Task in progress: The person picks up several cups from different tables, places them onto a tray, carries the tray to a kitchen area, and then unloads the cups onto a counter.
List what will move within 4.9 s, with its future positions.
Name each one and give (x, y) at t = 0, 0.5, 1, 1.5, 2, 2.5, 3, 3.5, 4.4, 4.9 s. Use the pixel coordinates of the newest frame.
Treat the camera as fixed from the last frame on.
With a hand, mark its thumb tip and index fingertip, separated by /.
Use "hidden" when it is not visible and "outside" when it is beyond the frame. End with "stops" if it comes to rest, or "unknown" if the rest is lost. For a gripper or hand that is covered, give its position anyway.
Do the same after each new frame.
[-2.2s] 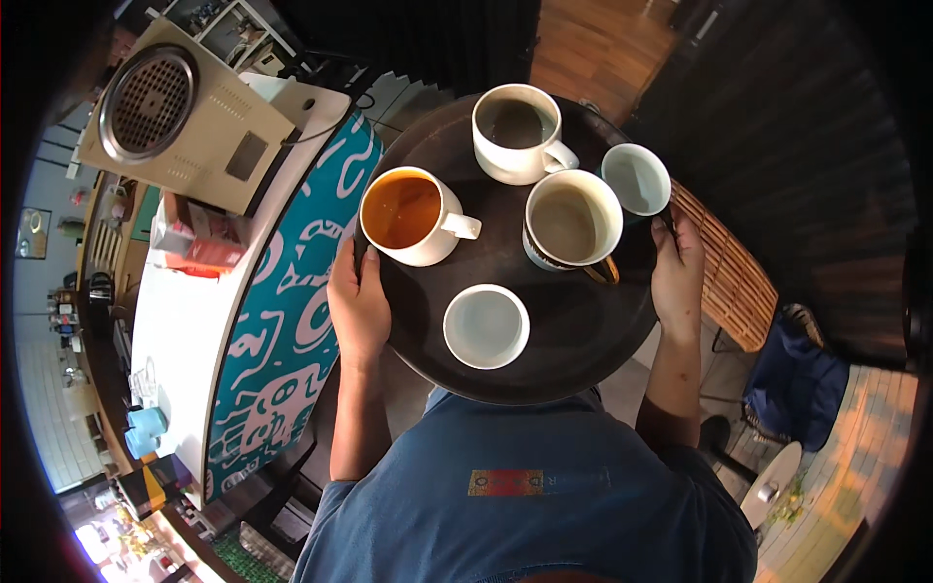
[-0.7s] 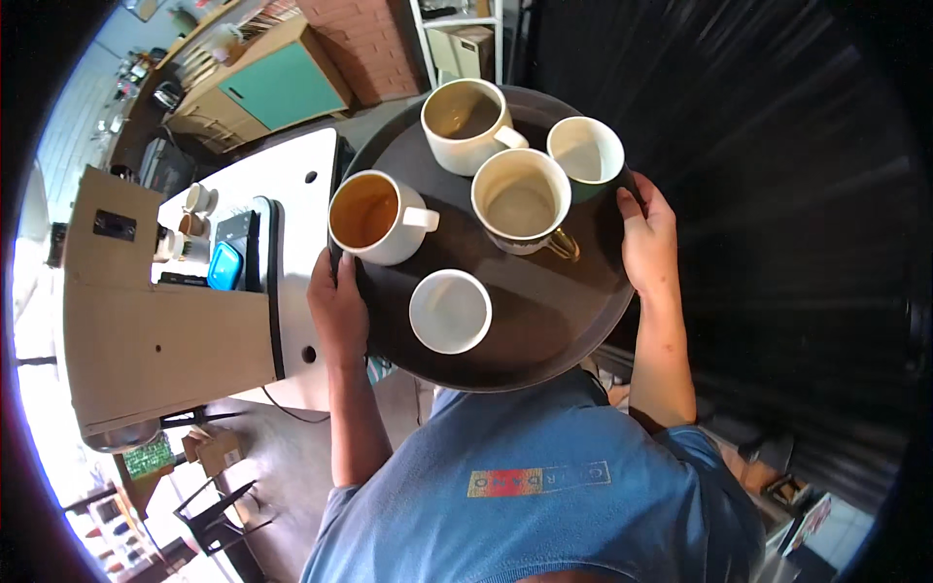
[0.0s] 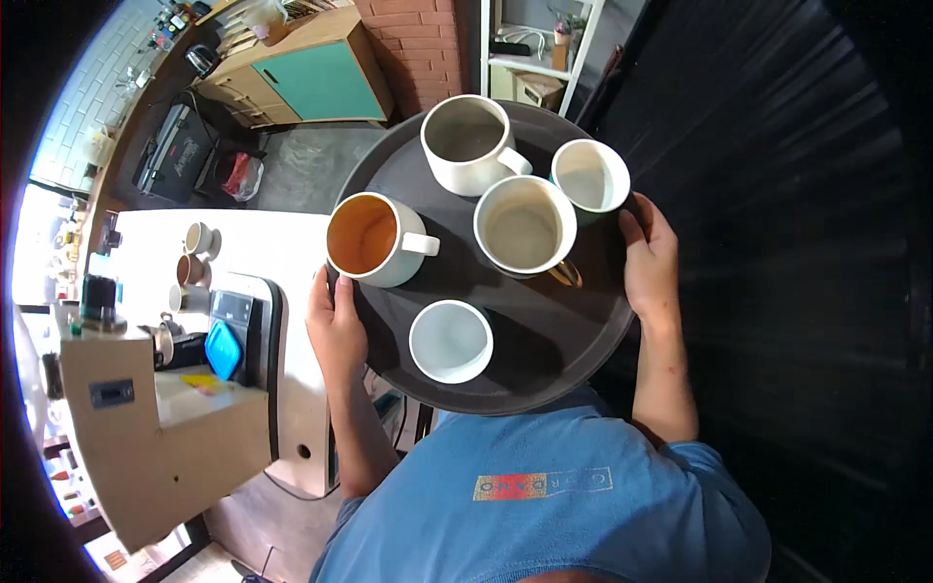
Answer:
round dark serving tray: (488, 259) (489, 134) (452, 60) (335, 65) (241, 98) (191, 142) (174, 204) (174, 237) (171, 249) (167, 252)
white mug with orange interior: (373, 239) (405, 87) (376, 27) (268, 64) (188, 107) (153, 156) (148, 222) (154, 255) (154, 265) (150, 268)
white mug with grey interior: (468, 143) (479, 23) outside (288, 16) (197, 75) (148, 146) (135, 218) (138, 259) (138, 272) (135, 273)
white mug with gold handle: (523, 227) (528, 107) (473, 35) (357, 34) (251, 72) (189, 132) (169, 195) (166, 234) (164, 248) (162, 254)
small teal cup with white interior: (450, 341) (467, 206) (452, 116) (363, 100) (266, 112) (214, 139) (196, 189) (192, 219) (188, 230) (186, 238)
small teal cup with white interior: (589, 178) (567, 49) outside outside (235, 42) (166, 112) (141, 183) (137, 227) (134, 242) (132, 244)
left hand: (344, 270)/(336, 255) (371, 140)/(370, 138) (351, 93)/(352, 93) (267, 116)/(265, 117) (202, 154)/(201, 158) (180, 195)/(180, 203) (181, 246)/(183, 258) (192, 271)/(195, 283) (190, 277)/(191, 289) (185, 279)/(185, 295)
right hand: (628, 206)/(620, 190) (610, 96)/(603, 87) (528, 10)/(519, 6) (391, 3)/(386, 4) (268, 37)/(263, 42) (187, 103)/(184, 111) (157, 174)/(156, 180) (151, 217)/(151, 221) (148, 235)/(149, 236) (147, 237)/(146, 237)

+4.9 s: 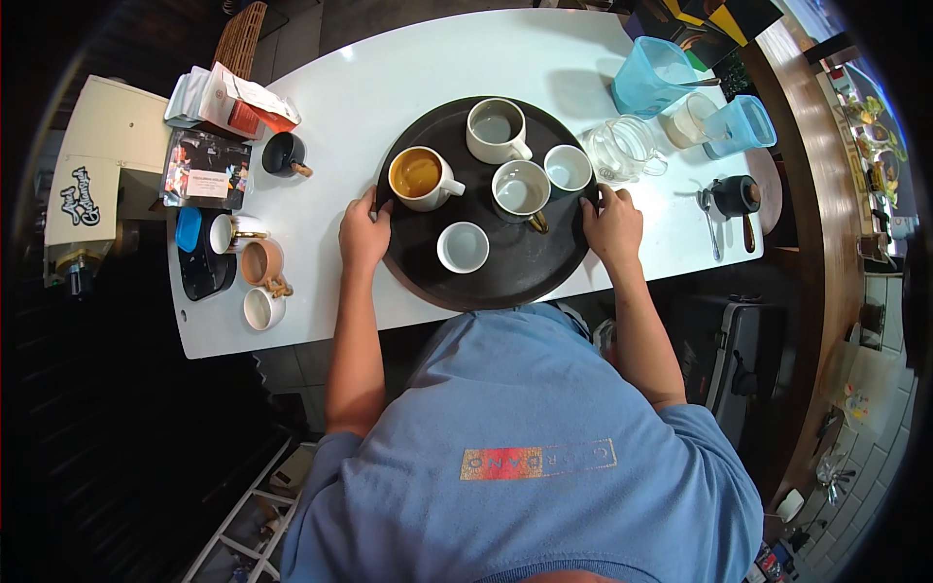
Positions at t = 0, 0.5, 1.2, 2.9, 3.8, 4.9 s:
white mug with gold handle: (520, 189) (517, 185) (519, 191) (296, 192) (266, 175) (242, 186)
small teal cup with white interior: (462, 248) (458, 245) (417, 289) (245, 292) (243, 285) (226, 297)
left hand: (386, 202)/(375, 183) (463, 274)/(448, 215) (440, 308)/(400, 270) (247, 302)/(225, 284) (251, 295)/(218, 277) (298, 260)/(274, 234)
right hand: (590, 195)/(600, 192) (550, 221)/(549, 213) (539, 229)/(542, 241) (308, 206)/(320, 214) (281, 187)/(293, 179) (459, 161)/(480, 156)

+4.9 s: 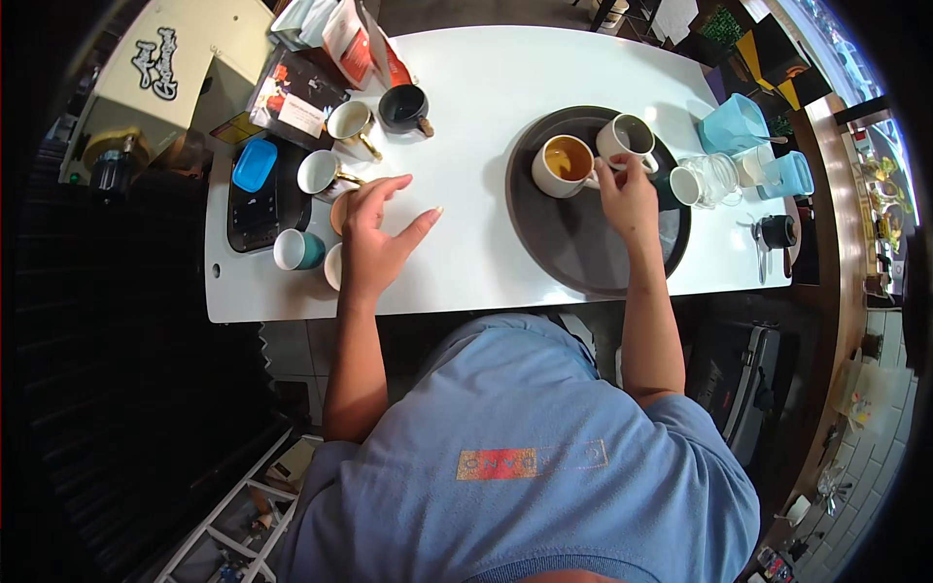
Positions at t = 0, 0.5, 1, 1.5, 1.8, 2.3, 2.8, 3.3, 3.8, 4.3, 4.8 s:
white mug with orange interior: (563, 165) (559, 160) (461, 156) (426, 158) (417, 157) stops
white mug with grey interior: (625, 140) (625, 140) (625, 140) (625, 140) (625, 140) (625, 140) (624, 141) (623, 145) (574, 156) (490, 200) (494, 204)
left hand: (431, 213)/(407, 179) (440, 235)/(414, 215) (359, 269)/(338, 255) (313, 282)/(296, 270) (309, 274)/(295, 262) (328, 263)/(315, 249) (418, 223)/(405, 209) (395, 247)/(383, 236) (363, 269)/(321, 258) (368, 271)/(320, 257) (335, 194)/(294, 177)
right hand: (598, 158)/(609, 159) (579, 161)/(572, 183) (485, 151)/(486, 176) (451, 150)/(455, 175) (445, 149)/(448, 175) (471, 147)/(483, 152) (626, 155)/(646, 153) (629, 155)/(621, 169) (601, 167)/(584, 186) (520, 206)/(519, 234) (526, 211)/(528, 237)

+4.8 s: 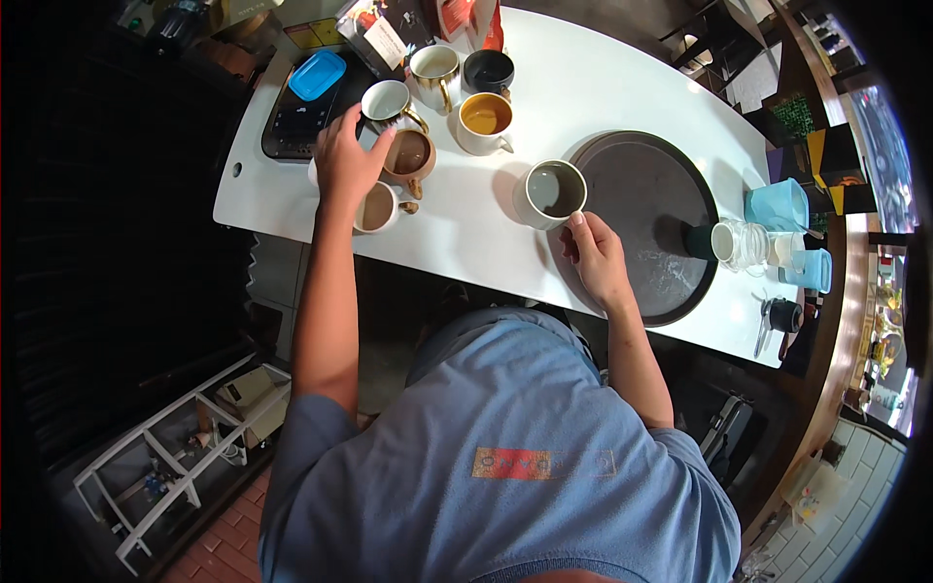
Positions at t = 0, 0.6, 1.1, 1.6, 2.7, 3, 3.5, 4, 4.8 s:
white mug with grey interior: (550, 194) (560, 194) (557, 195) (540, 200) (478, 183) (462, 175) (451, 161) stops
small teal cup with white interior: (312, 172) (312, 172) (312, 172) (312, 172) (332, 167) stops
brown ceramic mug: (410, 154) (410, 154) (413, 151) (400, 148) (388, 149) stops
left hand: (396, 129)/(360, 98) (400, 107)/(361, 75) (432, 161)/(389, 130) (422, 156)/(380, 140) (360, 168)/(325, 151) (338, 177)/(310, 165) (334, 174)/(310, 159) (330, 173)/(303, 158) (318, 239)/(287, 231)
right hand: (577, 211)/(568, 236) (584, 211)/(572, 237) (581, 210)/(572, 237) (565, 212)/(559, 240) (504, 195)/(503, 218) (489, 185)/(486, 208) (470, 176)/(474, 195) (484, 107)/(511, 97) (432, 75)/(441, 31)

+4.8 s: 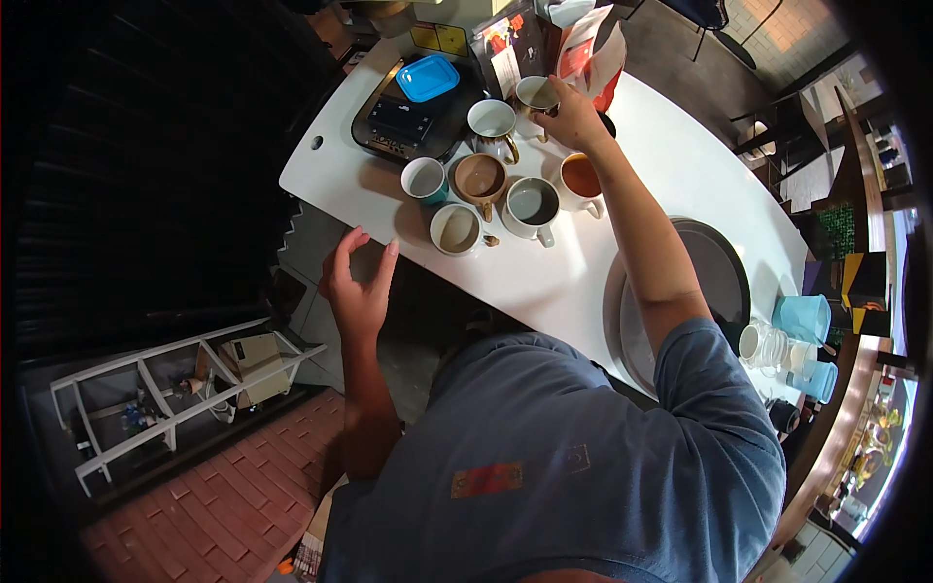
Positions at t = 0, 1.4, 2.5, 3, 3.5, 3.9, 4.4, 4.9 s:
white mug with orange interior: (579, 181) (579, 177) (567, 160) stops
small teal cup with white interior: (746, 341) (746, 341) (746, 341) (741, 336) (725, 297) (581, 276) (519, 263) (513, 253)
left hand: (393, 243)/(362, 226) (417, 230)/(394, 211) (467, 234)/(458, 213) (603, 264)/(598, 248) (574, 287)/(564, 272) (456, 299)/(448, 287) (412, 298)/(406, 285) (408, 272)/(404, 260)
right hand: (534, 113)/(552, 72) (593, 192)/(601, 200) (626, 201)/(640, 204) (728, 328)/(766, 328) (704, 298)/(738, 275) (567, 294)/(585, 246) (507, 276)/(524, 225) (501, 274)/(525, 217)

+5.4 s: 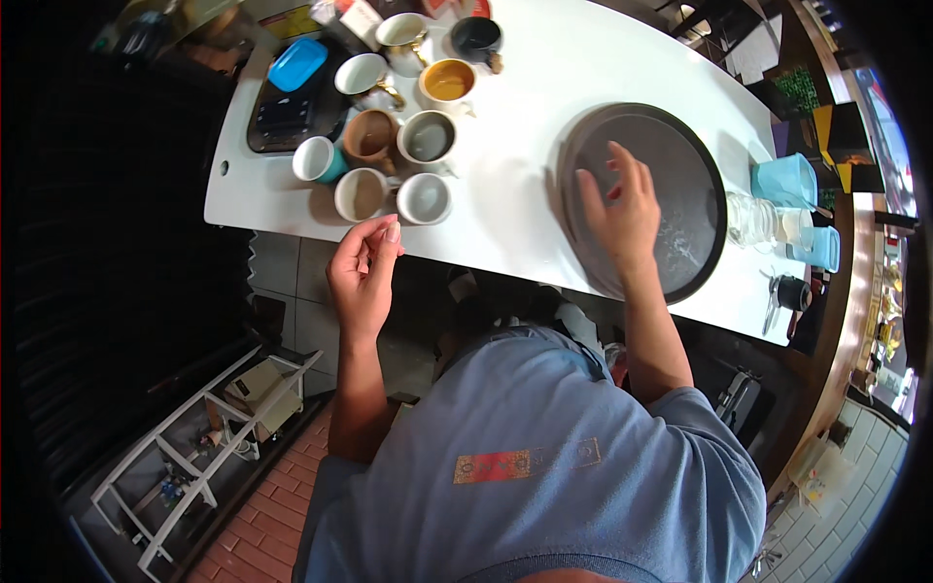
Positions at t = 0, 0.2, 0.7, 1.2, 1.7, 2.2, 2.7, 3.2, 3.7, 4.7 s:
round dark serving tray: (650, 201) (650, 201) (638, 207) (634, 207) (587, 232) (410, 467) (420, 525) (412, 509) (410, 509) (409, 522)
left hand: (394, 228)/(394, 215) (482, 214)/(476, 202) (542, 203)/(521, 190) (535, 209)/(514, 197) (459, 335)/(433, 320) (409, 518)/(393, 517) (453, 543)/(447, 544) (463, 516)/(463, 515) (461, 512)/(464, 510) (461, 531)/(464, 520)
right hand: (584, 177)/(611, 147) (679, 197)/(703, 182) (684, 224)/(715, 207) (691, 239)/(720, 221) (686, 229)/(682, 226) (508, 362)/(506, 347) (376, 469)/(355, 466) (363, 476)/(349, 483) (362, 487)/(351, 496) (364, 498)/(356, 503)

